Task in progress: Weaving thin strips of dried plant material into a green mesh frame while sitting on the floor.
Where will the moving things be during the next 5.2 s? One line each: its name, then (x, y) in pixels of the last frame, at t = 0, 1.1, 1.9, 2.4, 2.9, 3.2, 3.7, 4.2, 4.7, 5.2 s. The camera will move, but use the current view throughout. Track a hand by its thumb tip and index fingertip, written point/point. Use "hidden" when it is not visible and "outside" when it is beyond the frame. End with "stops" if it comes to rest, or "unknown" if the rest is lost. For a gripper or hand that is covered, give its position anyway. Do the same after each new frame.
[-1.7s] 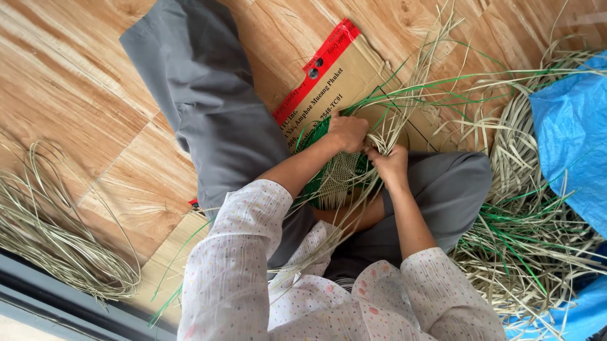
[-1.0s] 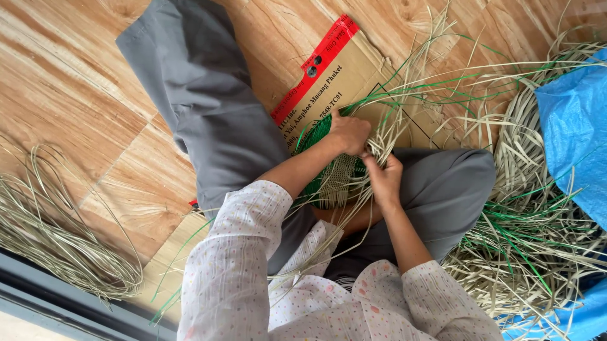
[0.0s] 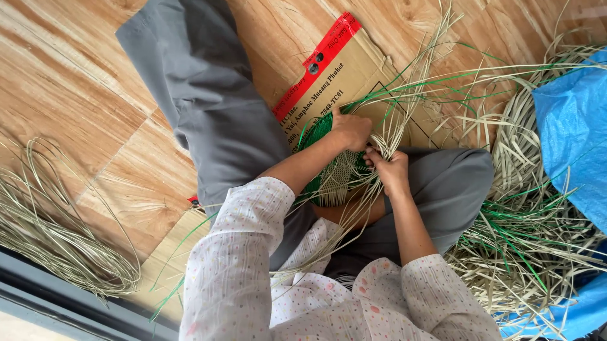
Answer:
green and beige woven mesh piece: (331, 169) (330, 164) (329, 162) (325, 154) (325, 154) (323, 150) (309, 156) (319, 156) (328, 162) (306, 149)
bunch of beige dried plant strips: (389, 135) (390, 134) (351, 132) (328, 81) (380, 101) (380, 101) (365, 92) (374, 95) (365, 102) (354, 95)
left hand: (361, 141)/(357, 141) (356, 133)/(354, 135) (369, 100)/(361, 100) unknown
right hand: (369, 149)/(369, 152) (381, 143)/(381, 147) outside/(308, 320) (206, 319)/(202, 317) unknown

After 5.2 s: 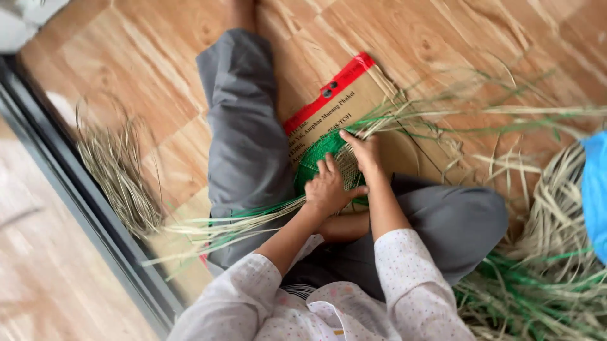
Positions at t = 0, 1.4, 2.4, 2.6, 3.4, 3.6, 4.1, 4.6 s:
green and beige woven mesh piece: (330, 165) (333, 171) (345, 169) (343, 169) (342, 172) (341, 171) (339, 170) (334, 170)
bunch of beige dried plant strips: (377, 125) (365, 140) (382, 126) (383, 125) (377, 126) stops
left hand: (366, 189)/(326, 157) (250, 230)/(255, 249) (334, 136)/(334, 131) (336, 144)/(334, 135) (339, 145)/(340, 134) (341, 147)/(341, 136) (339, 149)/(338, 136) (333, 125)/(333, 127)
right hand: (337, 128)/(346, 137) (440, 86)/(442, 85) (370, 145)/(376, 138) (362, 142)/(370, 137) (351, 145)/(359, 140) (349, 143)/(356, 138) (349, 149)/(355, 142) (357, 146)/(362, 138)

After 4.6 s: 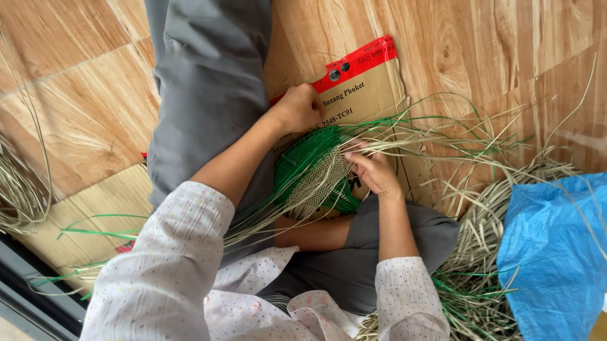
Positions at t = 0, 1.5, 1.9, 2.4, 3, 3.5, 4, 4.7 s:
green and beige woven mesh piece: (313, 173) (329, 184) (326, 184) (317, 178) (316, 178) (320, 180) (321, 180) (311, 180)
bunch of beige dried plant strips: (377, 146) (382, 144) (375, 143) (369, 137) (367, 139) (374, 143) (379, 148) (402, 165)
left hand: (325, 121)/(322, 121) (339, 127)/(347, 134) (345, 131)/(342, 133) (336, 125)/(336, 125) (337, 127)/(337, 127) (340, 131)/(340, 128) (340, 133)/(339, 131) (336, 138)/(332, 131)
right hand: (344, 154)/(348, 143) (357, 142)/(363, 160) (352, 143)/(347, 155) (344, 141)/(342, 141) (342, 143)/(342, 138) (345, 143)/(348, 137) (345, 144)/(353, 137) (391, 172)/(402, 163)

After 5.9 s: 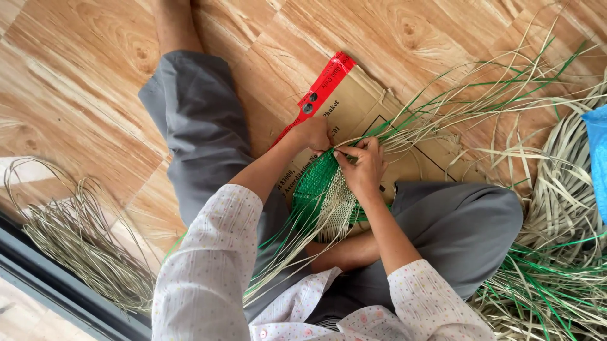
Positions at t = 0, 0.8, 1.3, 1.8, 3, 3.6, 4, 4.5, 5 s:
single thin green strip: (336, 147) (261, 163) (351, 159) (437, 180) (344, 136) (321, 116) (334, 116) (342, 117) (360, 135)
left hand: (327, 149)/(331, 148) (334, 149)/(333, 146) (332, 152)/(333, 146) (330, 144)/(331, 144) (332, 137)/(331, 136) (333, 138)/(330, 140) (342, 145)/(336, 145) (335, 148)/(338, 143) (335, 141)/(339, 139)
right hand: (338, 150)/(339, 151) (340, 154)/(341, 156) (360, 172)/(358, 170) (443, 166)/(425, 151) (340, 147)/(344, 145) (342, 151)/(340, 148) (343, 153)/(343, 147) (350, 154)/(350, 149) (389, 143)/(383, 133)

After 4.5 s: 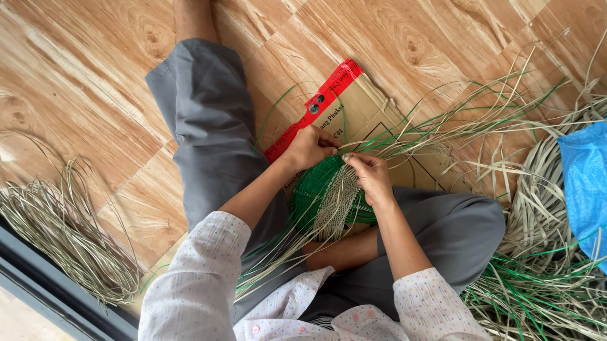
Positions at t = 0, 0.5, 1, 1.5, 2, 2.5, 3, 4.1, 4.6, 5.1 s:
bunch of beige dried plant strips: (391, 149) (391, 149) (391, 149) (391, 149) (391, 149) (391, 149) (391, 149) (391, 149) (374, 159) (402, 149)
single thin green strip: (343, 123) (369, 143) (348, 133) (350, 131) (356, 123) (358, 152) (394, 154) (342, 182) (346, 221) (379, 216)
left hand: (333, 152)/(336, 147) (333, 145)/(337, 144) (332, 141)/(331, 140) (332, 143)/(331, 141) (330, 154)/(334, 148) (333, 150)/(334, 149) (332, 140)/(331, 137) (332, 155)/(335, 149) (342, 142)/(343, 144) (360, 178)/(361, 179)
right hand: (348, 160)/(348, 154) (396, 154)/(391, 143) (340, 158)/(337, 155) (335, 152)/(334, 150) (344, 159)/(343, 156) (381, 140)/(371, 131) (339, 157)/(341, 149) (348, 207)/(345, 205) (349, 249)/(347, 240) (399, 243)/(394, 239)

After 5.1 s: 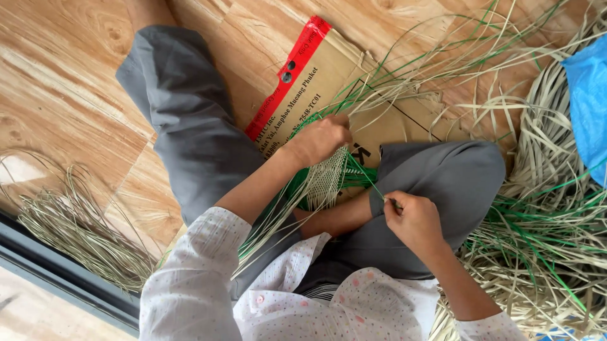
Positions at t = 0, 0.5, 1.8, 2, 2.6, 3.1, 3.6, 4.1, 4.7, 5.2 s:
green and beige woven mesh piece: (318, 169) (311, 167) (313, 156) (315, 154) (314, 151) (310, 152) (310, 169) (305, 172) (309, 169) (313, 171)
bunch of beige dried plant strips: (364, 102) (360, 108) (356, 116) (356, 116) (356, 116) (356, 116) (356, 116) (356, 116) (365, 116) (368, 112)
single thin green strip: (368, 178) (398, 187) (420, 180) (431, 172) hidden hidden hidden hidden hidden hidden
left hand: (343, 143)/(345, 143) (345, 151)/(344, 151) (356, 175)/(358, 168) (358, 171)/(358, 167) (355, 167)/(356, 167) (351, 166)/(351, 166) (321, 156)/(328, 150) (284, 137)/(280, 133) (282, 141)/(274, 135) (287, 143)/(284, 139)
right hand: (392, 202)/(387, 199) (431, 212)/(428, 207) (472, 214)/(470, 211) (489, 208)/(486, 204) (524, 165)/(516, 150) (444, 205)/(443, 201) (449, 236)/(451, 230) (336, 156)/(333, 149) (326, 139)/(334, 141) (325, 128)/(331, 124)

